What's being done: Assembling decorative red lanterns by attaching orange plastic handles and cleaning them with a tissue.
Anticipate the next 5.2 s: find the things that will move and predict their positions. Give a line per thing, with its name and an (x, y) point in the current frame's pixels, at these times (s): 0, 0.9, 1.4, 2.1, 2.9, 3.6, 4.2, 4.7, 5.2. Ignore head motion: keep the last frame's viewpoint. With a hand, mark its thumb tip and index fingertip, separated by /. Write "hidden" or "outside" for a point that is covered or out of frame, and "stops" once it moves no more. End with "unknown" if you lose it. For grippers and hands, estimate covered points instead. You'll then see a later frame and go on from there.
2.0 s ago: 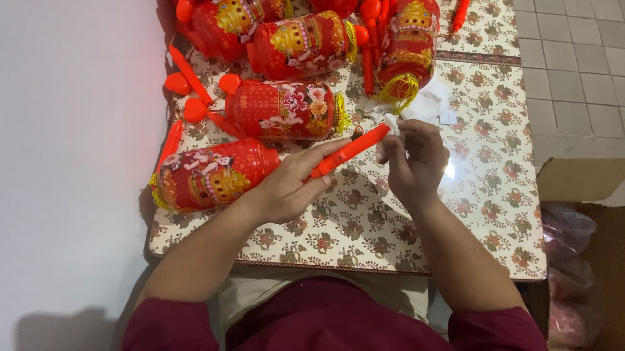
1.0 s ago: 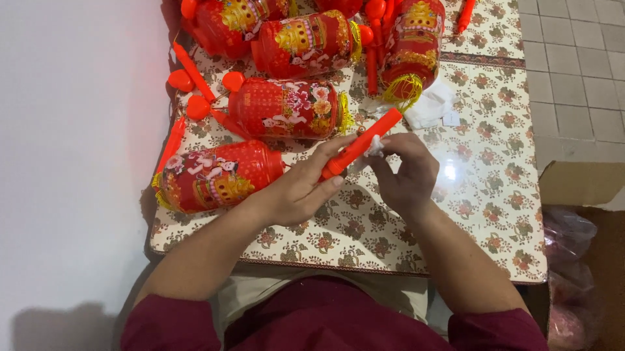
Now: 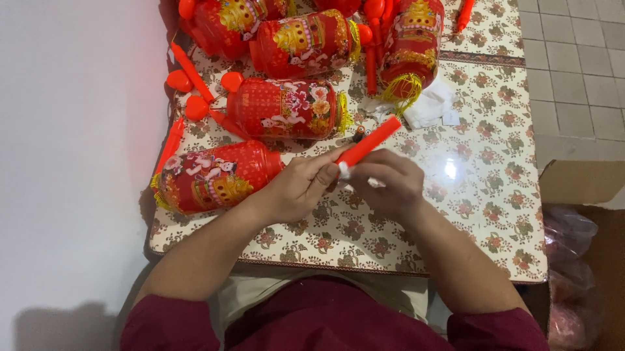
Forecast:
orange plastic lantern handle: (359, 151) (342, 164) (336, 158) (344, 162) (345, 159) (342, 164) (341, 157) (342, 161) (339, 149)
crumpled white tissue: (346, 171) (366, 146) (358, 160) (354, 160) (352, 158) (350, 156) (356, 155) (353, 161) (368, 153)
left hand: (333, 166)/(354, 145) (337, 172)/(346, 153) (331, 163)/(340, 148) (336, 168)/(335, 161) (336, 160)/(329, 158) (341, 170)/(333, 167) (339, 162)/(334, 145) (341, 169)/(337, 164) (321, 146)/(314, 129)
right hand: (348, 166)/(347, 171) (367, 144)/(369, 142) (347, 159)/(347, 145) (358, 157)/(346, 148) (358, 155)/(349, 151) (354, 156)/(352, 143) (354, 155)/(343, 141) (348, 162)/(338, 151) (361, 159)/(351, 153)

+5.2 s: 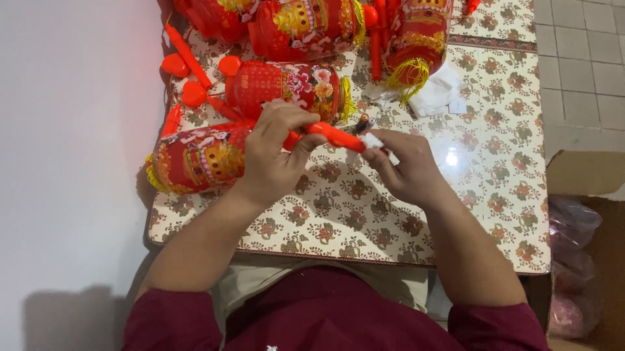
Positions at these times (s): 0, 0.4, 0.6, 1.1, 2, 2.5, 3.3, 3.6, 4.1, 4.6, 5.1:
orange plastic lantern handle: (342, 138) (364, 115) (363, 116) (332, 146) (340, 194) (362, 279) (347, 281) (345, 281) (321, 265) (303, 226) (303, 156)
red decorated lantern with tassel: (206, 157) (201, 154) (212, 154) (232, 166) (231, 172) (261, 188) (288, 177) (288, 177) (311, 178) (341, 178) (367, 182)
crumpled white tissue: (372, 142) (392, 124) (385, 128) (356, 150) (361, 163) (354, 184) (344, 189) (345, 188) (374, 168) (402, 157) (427, 144)
left hand: (323, 135)/(316, 117) (321, 135)/(302, 98) (326, 158)/(312, 132) (328, 151)/(338, 122) (342, 196)/(351, 181) (368, 279)/(384, 272) (353, 279)/(374, 288) (351, 278)/(373, 286) (322, 258)/(348, 268) (300, 221)/(328, 231) (302, 163)/(327, 163)
right hand: (364, 149)/(354, 143) (397, 126)/(376, 130) (394, 129)/(374, 136) (356, 152)/(340, 167) (356, 164)/(336, 169) (335, 223)/(323, 155) (324, 215)/(329, 177) (326, 217)/(336, 181) (341, 223)/(359, 169) (360, 213)/(379, 150) (386, 210)/(401, 128)

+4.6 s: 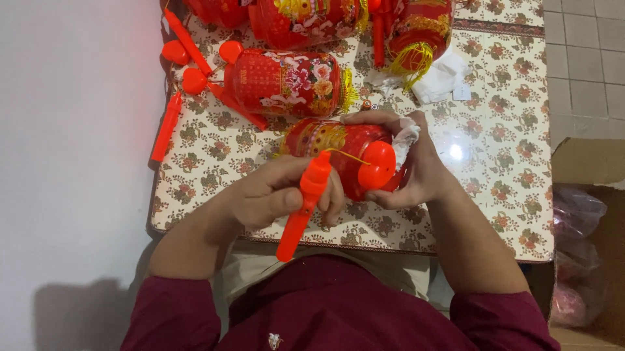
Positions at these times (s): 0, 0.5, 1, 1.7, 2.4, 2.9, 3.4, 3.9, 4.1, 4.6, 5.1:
orange plastic lantern handle: (305, 206) (305, 138) (308, 116) (313, 102) (324, 129) (320, 120) (311, 115) (316, 110) (320, 119) (331, 130) (332, 135)
red decorated lantern with tassel: (344, 156) (370, 158) (388, 158) (380, 154) (436, 160) (441, 146) stops
crumpled white tissue: (405, 138) (431, 125) (475, 107) (451, 97) (440, 121) (382, 105) (358, 117) (430, 85) (387, 119) (375, 133) (373, 129)
left hand: (302, 200)/(330, 212) (304, 144)/(330, 145) (323, 128)/(311, 94) (309, 110)/(312, 90) (330, 139)/(336, 121) (321, 127)/(334, 109) (332, 123)/(330, 107) (326, 120)/(321, 98) (329, 129)/(326, 108) (344, 141)/(338, 122) (342, 136)/(347, 124)
right hand: (363, 197)/(382, 132) (389, 193)/(404, 109) (428, 180)/(463, 86) (412, 155)/(439, 85) (415, 181)/(454, 127) (386, 112)/(385, 100) (360, 126)/(351, 98) (428, 88)/(446, 69) (388, 115)/(390, 110) (361, 146)/(359, 117) (373, 141)/(352, 107)

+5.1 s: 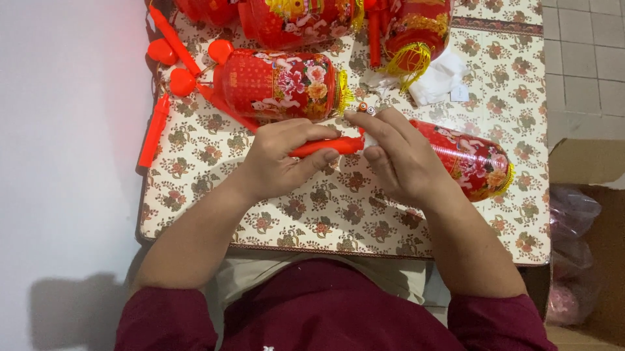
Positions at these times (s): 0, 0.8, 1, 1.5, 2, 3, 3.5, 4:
orange plastic lantern handle: (327, 147) (330, 139) (333, 131) (320, 131) (307, 120) (345, 140) (351, 135) (358, 146)
crumpled white tissue: (370, 140) (371, 134) (382, 119) (376, 127) (356, 130) (358, 146) (358, 146) (383, 129)
left hand: (338, 148)/(343, 135) (340, 148)/(344, 130) (337, 144)/(344, 118) (328, 144)/(331, 115) (304, 126)/(328, 117) (342, 146)/(360, 136) (342, 162)/(361, 131) (351, 169)/(357, 125)
right hand: (370, 154)/(348, 117) (370, 143)/(353, 105) (385, 123)/(379, 92) (369, 134)/(372, 108) (357, 133)/(352, 109) (354, 148)/(359, 132) (359, 150)/(370, 145) (384, 137)/(396, 129)

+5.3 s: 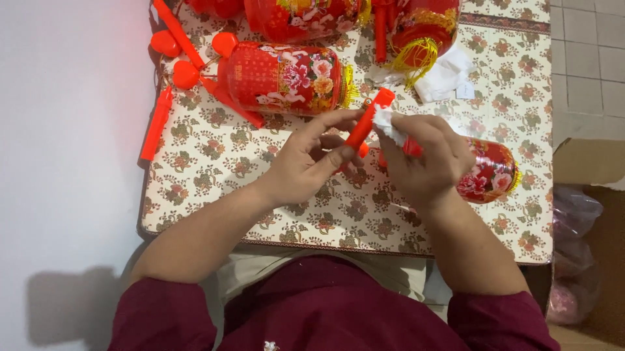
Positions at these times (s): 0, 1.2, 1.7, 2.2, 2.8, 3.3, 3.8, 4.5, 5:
orange plastic lantern handle: (362, 131) (358, 145) (359, 143) (366, 134) (363, 128) (363, 113) (369, 116) (359, 132) (362, 133)
crumpled white tissue: (387, 123) (364, 139) (372, 129) (360, 144) (363, 124) (353, 136) (363, 133) (371, 121) (371, 131)
left hand: (351, 151)/(361, 113) (346, 179)/(361, 106) (346, 174)/(361, 112) (353, 177)/(363, 124) (348, 161)/(364, 119) (342, 161)/(352, 102) (342, 155)/(361, 115) (340, 156)/(359, 112) (339, 158)/(363, 117)
right hand: (378, 124)/(394, 120) (368, 141)/(369, 142) (368, 139)/(377, 135) (354, 158)/(362, 148) (369, 134)/(369, 128) (353, 155)/(355, 141) (359, 149)/(360, 134) (374, 128)/(379, 127) (376, 139)/(380, 139)

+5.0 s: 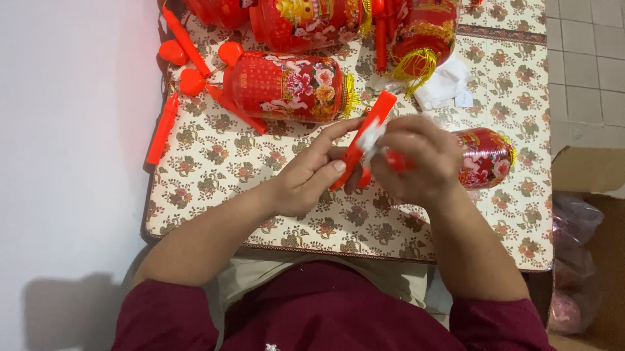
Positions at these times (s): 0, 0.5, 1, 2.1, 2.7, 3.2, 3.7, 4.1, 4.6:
orange plastic lantern handle: (362, 139) (359, 133) (361, 136) (367, 132) (361, 140) (360, 132) (350, 126) (361, 143) (360, 140)
crumpled white tissue: (371, 137) (360, 151) (384, 128) (358, 148) (378, 126) (363, 135) (352, 153) (373, 128) (370, 132)
left hand: (339, 164)/(363, 124) (337, 165)/(354, 118) (339, 167)/(361, 121) (337, 169)/(360, 127) (338, 170)/(360, 124) (347, 176)/(360, 113) (338, 164)/(344, 102) (348, 178)/(361, 121) (347, 181)/(355, 124)
right hand: (375, 146)/(379, 145) (362, 155)/(365, 154) (377, 135)/(392, 130) (364, 152)/(365, 153) (380, 134)/(381, 130) (370, 143)/(368, 143) (352, 159)/(355, 158) (372, 135)/(376, 132) (369, 141)/(373, 133)

